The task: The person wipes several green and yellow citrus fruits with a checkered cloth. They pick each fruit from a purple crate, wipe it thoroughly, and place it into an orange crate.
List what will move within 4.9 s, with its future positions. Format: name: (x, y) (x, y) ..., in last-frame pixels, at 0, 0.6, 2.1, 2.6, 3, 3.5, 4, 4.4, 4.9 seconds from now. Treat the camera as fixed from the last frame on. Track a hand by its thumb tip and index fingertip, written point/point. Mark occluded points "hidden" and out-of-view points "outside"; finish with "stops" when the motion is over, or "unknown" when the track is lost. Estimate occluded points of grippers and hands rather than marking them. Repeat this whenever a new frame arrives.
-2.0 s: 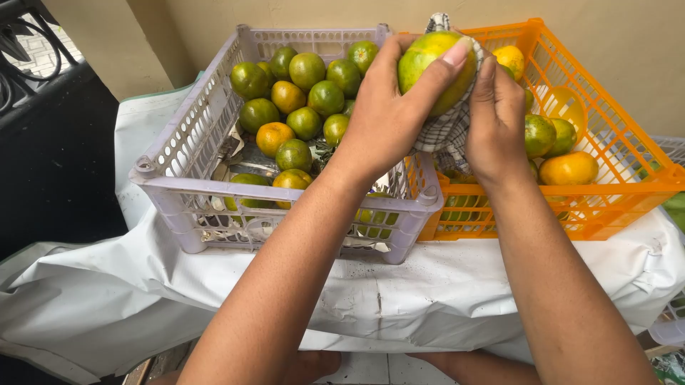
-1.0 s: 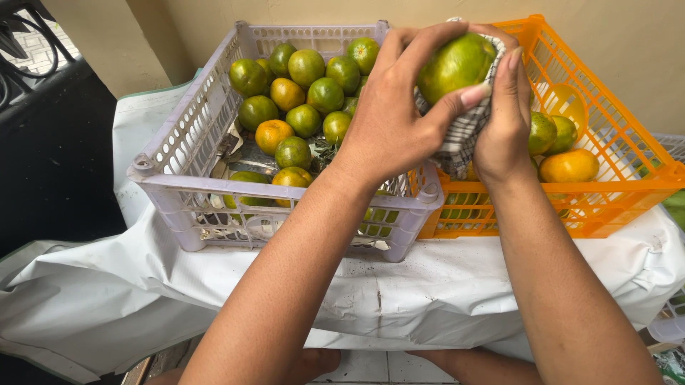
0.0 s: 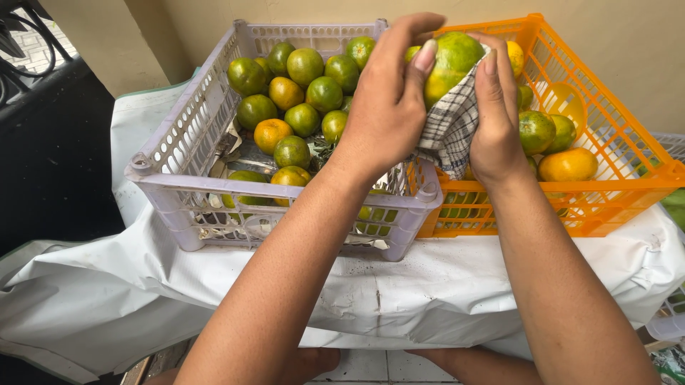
large green citrus fruit: (452, 66) (440, 69) (392, 41) (424, 68) (438, 68) (441, 69) (486, 53) (539, 48) (546, 94)
checkered cloth: (449, 120) (454, 123) (419, 140) (435, 153) stops
left hand: (431, 46)/(443, 24) (462, 67)/(435, 47) (393, 36)/(371, 16) (422, 66)/(421, 33) (423, 63)/(435, 30) (428, 62)/(419, 51) (457, 45)/(447, 43) (509, 66)/(499, 50) (477, 85)/(469, 74)
right hand: (488, 61)/(461, 43) (501, 49)/(452, 40) (419, 98)/(419, 129) (448, 72)/(448, 38) (433, 75)/(443, 40) (436, 74)/(463, 37) (466, 56)/(508, 32) (516, 55)/(550, 23) (564, 76)/(550, 72)

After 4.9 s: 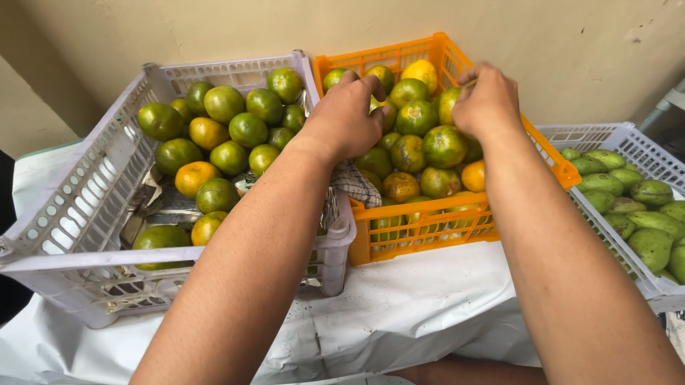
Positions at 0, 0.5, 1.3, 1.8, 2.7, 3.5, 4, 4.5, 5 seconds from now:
large green citrus fruit: (459, 108) (452, 109) (435, 112) stops
checkered cloth: (355, 184) (355, 184) (355, 184) (355, 184) (355, 184) (355, 184) (355, 184) (353, 128) (365, 136)
yellow-orange citrus fruit: (212, 230) (212, 230) (212, 230) (212, 230) (278, 219) (248, 172) (247, 150) (248, 136) (298, 95)
left hand: (389, 109)/(382, 99) (388, 113)/(380, 103) (252, 156)/(244, 157) (176, 193)/(196, 188) (216, 240)/(217, 217) (256, 203)/(259, 158) (256, 150)/(247, 131) (258, 133)/(245, 111) (310, 87)/(309, 83)
right hand: (471, 90)/(459, 87) (435, 111)/(420, 104) (273, 176)/(265, 167) (246, 229)/(248, 222) (290, 236)/(272, 204) (252, 211)/(242, 150) (299, 214)/(299, 150) (347, 70)/(342, 85) (366, 96)/(362, 78)

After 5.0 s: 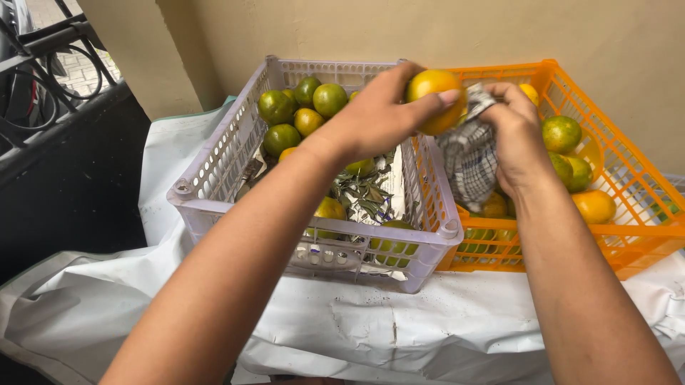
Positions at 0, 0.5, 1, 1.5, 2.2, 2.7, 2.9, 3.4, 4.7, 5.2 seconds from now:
checkered cloth: (469, 148) (469, 156) (449, 139) (477, 149) (466, 133) (449, 139) (452, 141) (445, 141) (465, 135) (459, 141)
yellow-orange citrus fruit: (435, 101) (441, 111) (425, 82) (428, 84) (433, 100) (436, 100) (436, 108) (435, 106) (441, 120) (435, 113)
left hand: (454, 95)/(439, 91) (452, 88)/(451, 102) (431, 57)/(426, 81) (438, 64)/(420, 85) (438, 76)/(430, 96) (455, 93)/(437, 101) (464, 109)/(446, 101) (452, 88)/(432, 90) (455, 96)/(440, 120) (463, 109)/(419, 90)
right hand: (480, 110)/(479, 93) (445, 131)/(488, 102) (467, 121)/(471, 111) (517, 93)/(500, 101) (493, 92)/(481, 95) (456, 106)/(472, 92) (468, 114)/(458, 80) (451, 114)/(458, 72) (473, 115)/(477, 86) (474, 110)/(449, 85)

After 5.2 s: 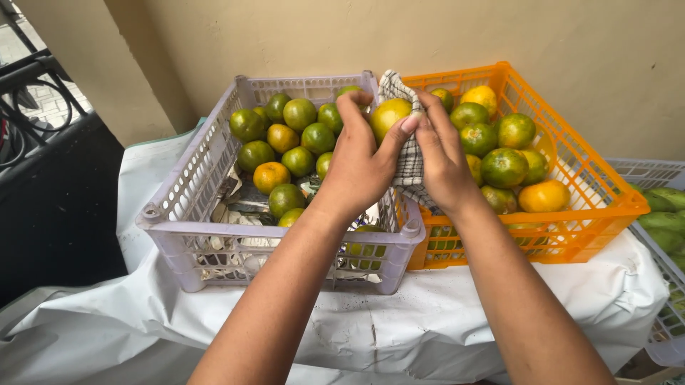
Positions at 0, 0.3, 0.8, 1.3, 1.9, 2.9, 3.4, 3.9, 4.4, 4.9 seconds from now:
checkered cloth: (408, 144) (413, 144) (428, 153) (410, 142) (419, 147) (406, 149) (405, 142) (397, 143) stops
yellow-orange citrus fruit: (393, 120) (396, 118) (415, 125) (399, 116) (408, 118) (395, 111) (397, 122) (376, 109) (364, 108) (381, 118)
left hand: (413, 115)/(374, 100) (407, 115)/(383, 98) (425, 141)/(423, 96) (391, 108)/(389, 100) (402, 127)/(407, 80) (387, 109)/(382, 91) (375, 107)/(385, 101) (382, 107)/(368, 96) (371, 104)/(356, 96) (390, 115)/(379, 108)
right hand: (424, 115)/(402, 94) (431, 111)/(405, 92) (461, 106)/(443, 106) (418, 120)/(410, 94) (442, 110)/(413, 95) (407, 123)/(404, 90) (428, 110)/(400, 97) (402, 128)/(405, 85) (387, 142)/(389, 94) (405, 121)/(402, 84)

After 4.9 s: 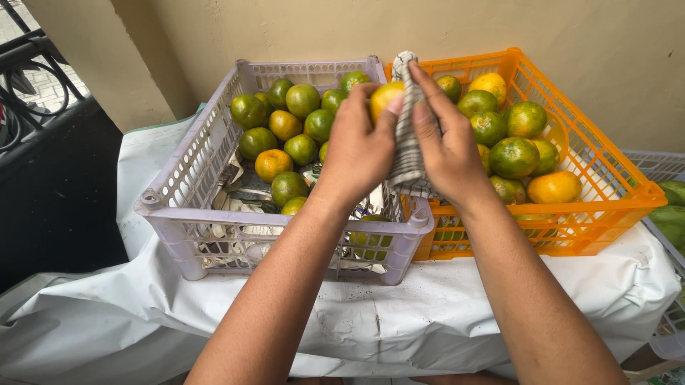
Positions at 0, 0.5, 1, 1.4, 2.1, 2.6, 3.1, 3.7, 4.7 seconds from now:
yellow-orange citrus fruit: (389, 103) (403, 106) (394, 101) (400, 100) (403, 102) (393, 103) (390, 99) (402, 97) (401, 107)
left hand: (398, 99)/(386, 92) (400, 100)/(407, 85) (406, 100)/(399, 89) (369, 77)/(379, 111) (397, 94)/(394, 104) (377, 86)/(380, 93) (392, 97)/(382, 92) (397, 95)/(386, 77) (385, 85)/(395, 97)
right hand: (414, 106)/(411, 66) (450, 97)/(406, 79) (416, 112)/(414, 66) (430, 102)/(420, 70) (414, 113)/(413, 78) (413, 112)/(410, 71) (413, 113)/(411, 69) (429, 102)/(418, 68) (428, 91)/(405, 84)

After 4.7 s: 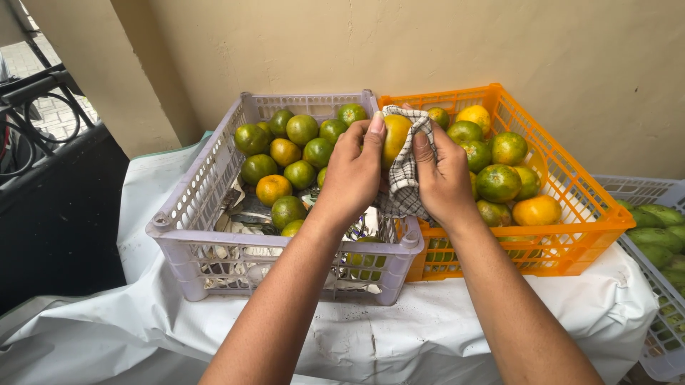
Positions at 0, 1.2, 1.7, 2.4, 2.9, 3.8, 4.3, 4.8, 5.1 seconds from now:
checkered cloth: (405, 160) (407, 160) (407, 158) (414, 166) (405, 162) (445, 149) (438, 207) stops
yellow-orange citrus fruit: (393, 137) (394, 136) (394, 133) (403, 134) (401, 126) (372, 116) (401, 123) (436, 132) (446, 157)
left hand: (379, 119)/(388, 128) (401, 133)/(389, 124) (399, 126)/(391, 130) (395, 154)/(402, 104) (401, 128)/(399, 94) (367, 113)/(346, 100) (402, 132)/(379, 92) (420, 162)/(412, 130) (435, 181)/(430, 176)
right hand: (416, 124)/(396, 118) (438, 130)/(408, 150) (400, 147)/(408, 102) (430, 126)/(412, 108) (418, 135)/(417, 97) (463, 120)/(472, 109) (416, 138)/(415, 104) (425, 137)/(433, 103) (444, 160)/(448, 124)

